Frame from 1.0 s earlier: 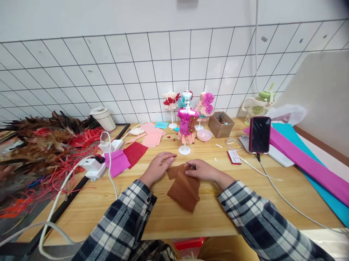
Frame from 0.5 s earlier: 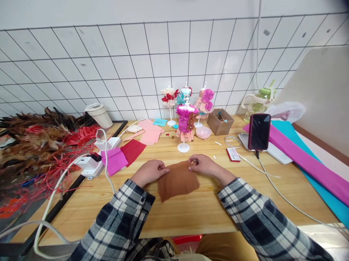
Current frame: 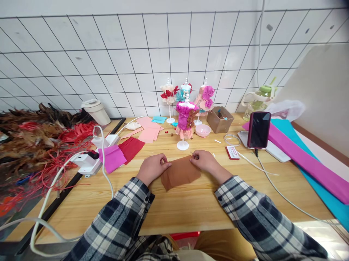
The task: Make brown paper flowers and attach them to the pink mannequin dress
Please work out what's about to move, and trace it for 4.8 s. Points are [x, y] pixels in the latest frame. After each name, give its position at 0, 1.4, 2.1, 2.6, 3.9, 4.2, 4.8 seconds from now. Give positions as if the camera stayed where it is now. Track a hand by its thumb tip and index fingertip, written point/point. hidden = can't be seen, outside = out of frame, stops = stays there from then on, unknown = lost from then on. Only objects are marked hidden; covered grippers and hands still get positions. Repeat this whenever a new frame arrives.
large brown paper sheet: [180, 173] [174, 157] [183, 161] [182, 164] [184, 162] stops
small brown paper strip: hidden [161, 152] [168, 155] hidden hidden hidden hidden
small dark thread snips: [194, 155] [188, 166] [197, 150] [192, 156] [196, 157] stops
left hand: [170, 164]/[166, 163] [156, 156]/[161, 157] [157, 152]/[160, 151] [169, 155]/[171, 156] [171, 163]/[177, 164] [174, 164]/[179, 161] [180, 164]/[179, 156]
right hand: [191, 160]/[194, 161] [185, 153]/[179, 160] [187, 159]/[189, 154] [185, 156]/[181, 159] [191, 170]/[194, 166] [191, 170]/[194, 163] [193, 168]/[196, 162]

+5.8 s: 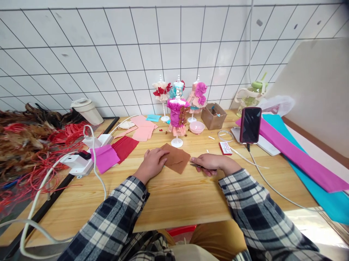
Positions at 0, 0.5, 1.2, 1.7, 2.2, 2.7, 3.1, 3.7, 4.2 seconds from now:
large brown paper sheet: [176, 158] [177, 157] [173, 156] [174, 159] [179, 151] [168, 149] [159, 144] stops
small dark thread snips: [197, 165] [195, 166] [187, 156] [188, 152] [196, 141] [184, 145] [178, 156] [177, 160] [176, 159]
left hand: [166, 158]/[169, 153] [176, 165]/[177, 165] [171, 162]/[171, 162] [159, 153]/[159, 154] [164, 154]/[170, 167] [173, 156]/[173, 147] [168, 154]/[166, 149] [169, 155]/[166, 150] [169, 155]/[168, 152]
right hand: [190, 161]/[200, 172] [190, 164]/[197, 172] [184, 155]/[192, 164] [186, 157]/[188, 157] [188, 146]/[191, 142] [181, 147]/[180, 145] [178, 150]/[176, 162] [176, 153]/[175, 165] [175, 153]/[176, 164]

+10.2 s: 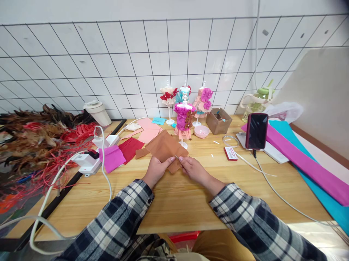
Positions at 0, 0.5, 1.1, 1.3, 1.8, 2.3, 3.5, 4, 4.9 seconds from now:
left hand: [175, 158]/[174, 152] [176, 158]/[174, 151] [177, 160]/[175, 151] [177, 160]/[175, 151] [178, 161]/[176, 153] [174, 157]/[169, 148] [175, 159]/[172, 150] [171, 155]/[170, 147] [176, 157]/[163, 138]
right hand: [179, 157]/[182, 168] [179, 156]/[182, 167] [179, 157]/[182, 168] [179, 157]/[181, 168] [179, 157]/[181, 168] [179, 157]/[178, 168] [179, 156]/[177, 167] [179, 158]/[173, 166] [179, 158]/[174, 166]

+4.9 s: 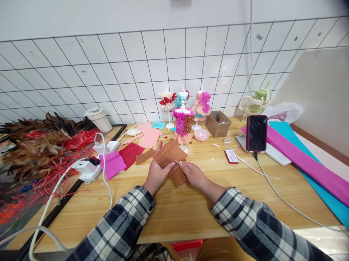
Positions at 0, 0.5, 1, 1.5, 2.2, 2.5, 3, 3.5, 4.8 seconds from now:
large brown paper sheet: [172, 159] [172, 159] [173, 159] [174, 160] [175, 161] [175, 163] [176, 164] [177, 164] [177, 169]
left hand: [176, 162]/[163, 143] [175, 161]/[161, 144] [175, 162]/[162, 145] [174, 161]/[165, 146] stops

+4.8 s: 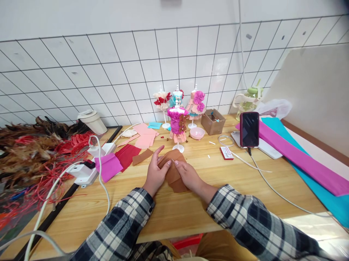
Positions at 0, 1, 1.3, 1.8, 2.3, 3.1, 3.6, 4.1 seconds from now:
large brown paper sheet: [173, 167] [173, 168] [174, 170] [174, 171] [174, 172] [175, 175] [175, 176] [173, 178]

